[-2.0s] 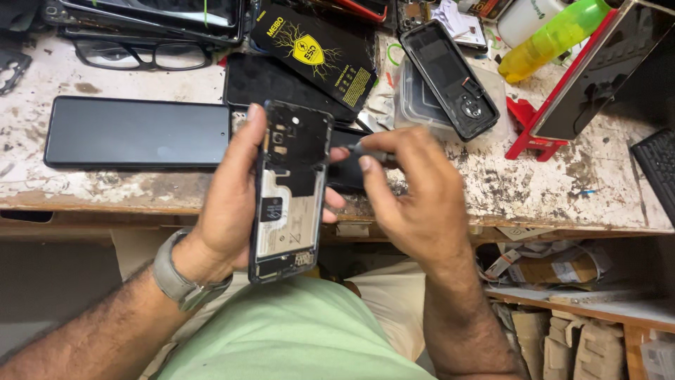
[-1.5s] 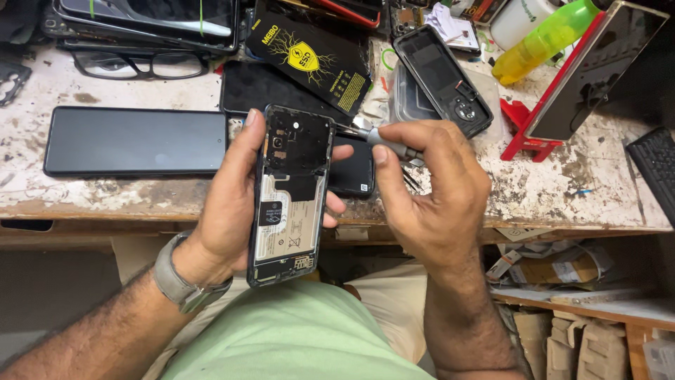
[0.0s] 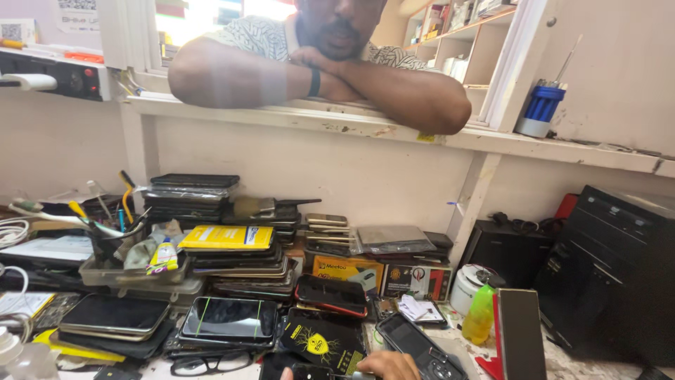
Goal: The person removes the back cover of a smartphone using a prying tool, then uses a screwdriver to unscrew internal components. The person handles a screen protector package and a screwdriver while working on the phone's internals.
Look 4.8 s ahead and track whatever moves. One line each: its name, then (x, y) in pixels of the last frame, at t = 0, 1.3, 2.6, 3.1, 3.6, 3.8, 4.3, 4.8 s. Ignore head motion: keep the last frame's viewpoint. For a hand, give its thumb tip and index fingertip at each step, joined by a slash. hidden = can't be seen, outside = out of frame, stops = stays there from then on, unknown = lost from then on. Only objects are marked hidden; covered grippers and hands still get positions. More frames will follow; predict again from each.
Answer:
opened smartphone with exposed battery: (311, 374) outside outside outside outside outside outside outside
small silver screwdriver: (363, 376) outside outside outside outside outside outside outside
left hand: (286, 332)/(331, 346) outside outside/(328, 378) outside/(329, 377) outside/(329, 375) outside/(329, 372) outside outside
right hand: (369, 372)/(368, 359) outside outside outside/(346, 356) outside/(361, 356) outside/(356, 367) outside outside

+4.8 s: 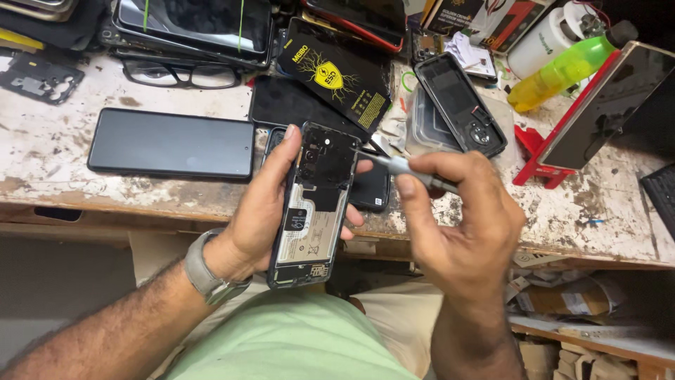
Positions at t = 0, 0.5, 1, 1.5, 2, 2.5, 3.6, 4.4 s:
small silver screwdriver: (407, 170) (368, 152) (369, 156) (378, 148) (383, 145) (402, 153) (363, 158) (374, 150)
left hand: (290, 128)/(368, 165) (293, 134)/(359, 165) (299, 136)/(361, 175) (305, 132)/(365, 177) (303, 128)/(364, 175) (284, 120)/(354, 158) (299, 128)/(360, 169) (303, 124)/(362, 170)
right hand: (403, 173)/(418, 161) (366, 160)/(376, 143) (367, 155)/(380, 144) (371, 159)/(398, 112) (385, 152)/(396, 123) (410, 165)/(414, 148) (362, 158)/(368, 144) (373, 145)/(380, 116)

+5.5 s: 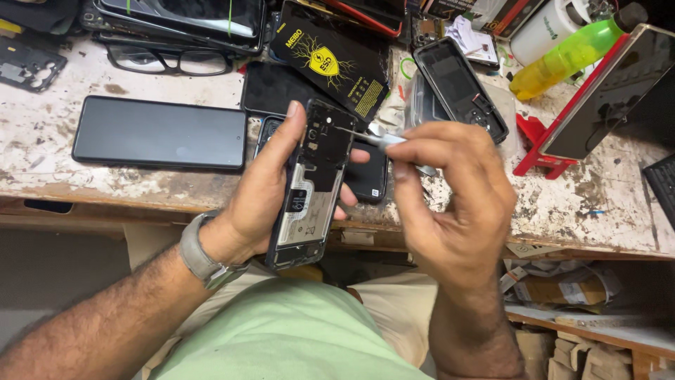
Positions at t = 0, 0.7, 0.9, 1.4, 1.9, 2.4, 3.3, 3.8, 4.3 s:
small silver screwdriver: (386, 140) (360, 180) (347, 178) (340, 175) (350, 174) (352, 175) (395, 184) (354, 184) (357, 185)
left hand: (286, 106)/(355, 140) (290, 111)/(374, 157) (290, 112)/(361, 152) (293, 110)/(360, 150) (292, 108)/(359, 149) (290, 107)/(356, 145) (279, 114)/(357, 144) (287, 115)/(367, 157) (294, 114)/(368, 154)
right hand: (405, 165)/(405, 155) (377, 194)/(382, 184) (355, 189)/(358, 178) (350, 192)/(349, 174) (353, 182)/(356, 156) (355, 186)/(363, 161) (400, 196)/(406, 181) (364, 198)/(369, 185) (359, 181)/(367, 158)

